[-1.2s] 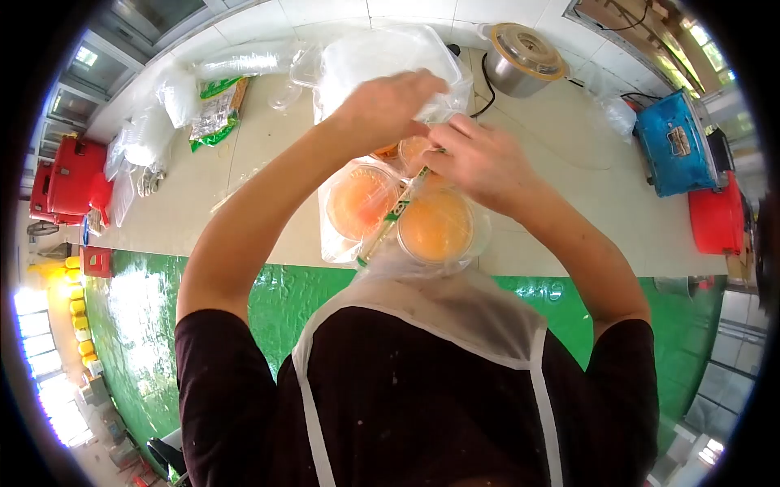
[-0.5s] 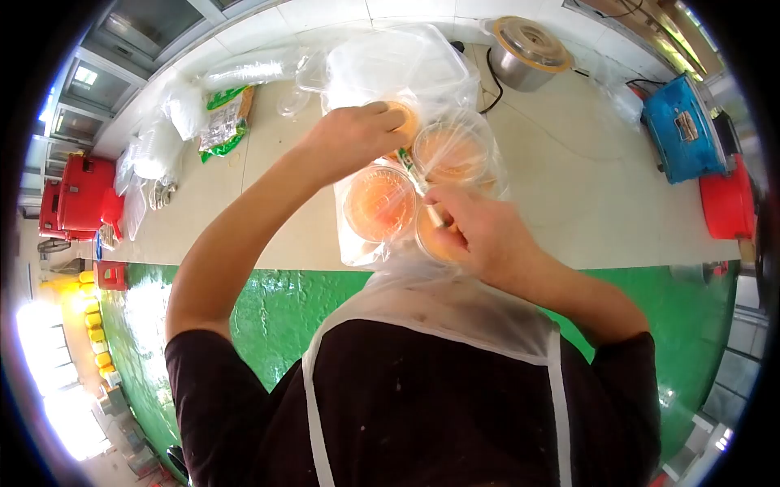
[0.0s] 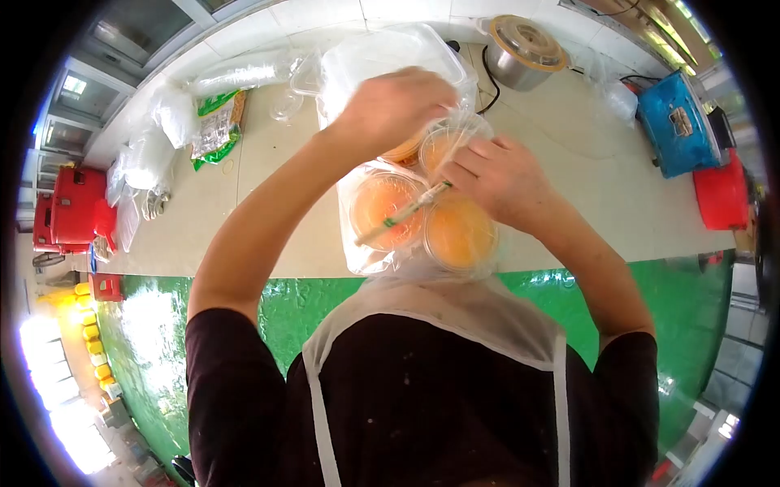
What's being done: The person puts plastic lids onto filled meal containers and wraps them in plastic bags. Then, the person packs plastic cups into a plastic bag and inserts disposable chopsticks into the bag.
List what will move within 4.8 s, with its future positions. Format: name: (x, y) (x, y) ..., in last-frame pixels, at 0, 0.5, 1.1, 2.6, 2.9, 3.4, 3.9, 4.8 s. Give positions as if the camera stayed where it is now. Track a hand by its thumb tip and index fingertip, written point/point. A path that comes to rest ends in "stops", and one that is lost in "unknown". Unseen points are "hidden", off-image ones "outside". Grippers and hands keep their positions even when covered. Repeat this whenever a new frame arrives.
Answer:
wrapped disposable chopsticks: (412, 208) (425, 190) (407, 205) (386, 166) (393, 153) (391, 165) (413, 161) (413, 161)
clear plastic bag: (420, 197) (419, 194) (412, 196) (403, 183) (401, 182) (405, 183) (418, 187) (421, 183)
left hand: (442, 114)/(442, 108) (367, 154)/(380, 151) (383, 122)/(399, 111) (342, 145)/(347, 138) (341, 129)/(337, 122) (370, 120)/(368, 114) (390, 113)/(404, 103) (397, 122)/(396, 89)
right hand: (463, 184)/(453, 172) (450, 224)/(457, 212) (428, 192)/(424, 178) (429, 201)/(425, 178) (424, 204)/(422, 164) (426, 189)/(411, 167) (424, 121)/(425, 115) (425, 95)/(434, 101)

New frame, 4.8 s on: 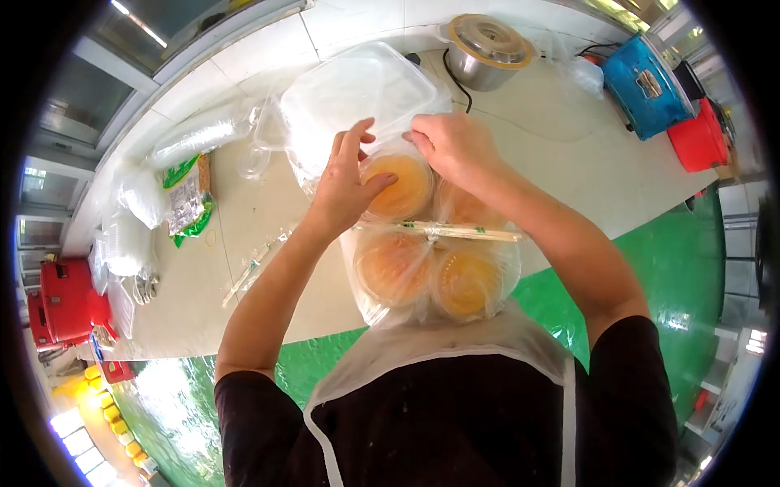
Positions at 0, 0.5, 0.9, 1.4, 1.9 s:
wrapped disposable chopsticks: (439, 229) (439, 229) (439, 229) (418, 232) (406, 233)
clear plastic bag: (433, 234) (433, 239) (427, 240) (420, 245) (412, 244)
left hand: (392, 173)/(382, 134) (386, 187)/(394, 185) (393, 202)/(400, 186) (377, 197)/(389, 187) (383, 195)/(402, 159)
right hand: (416, 137)/(426, 140) (443, 188)/(445, 186) (437, 183)/(444, 172) (436, 244)/(444, 229) (435, 246)/(433, 230)

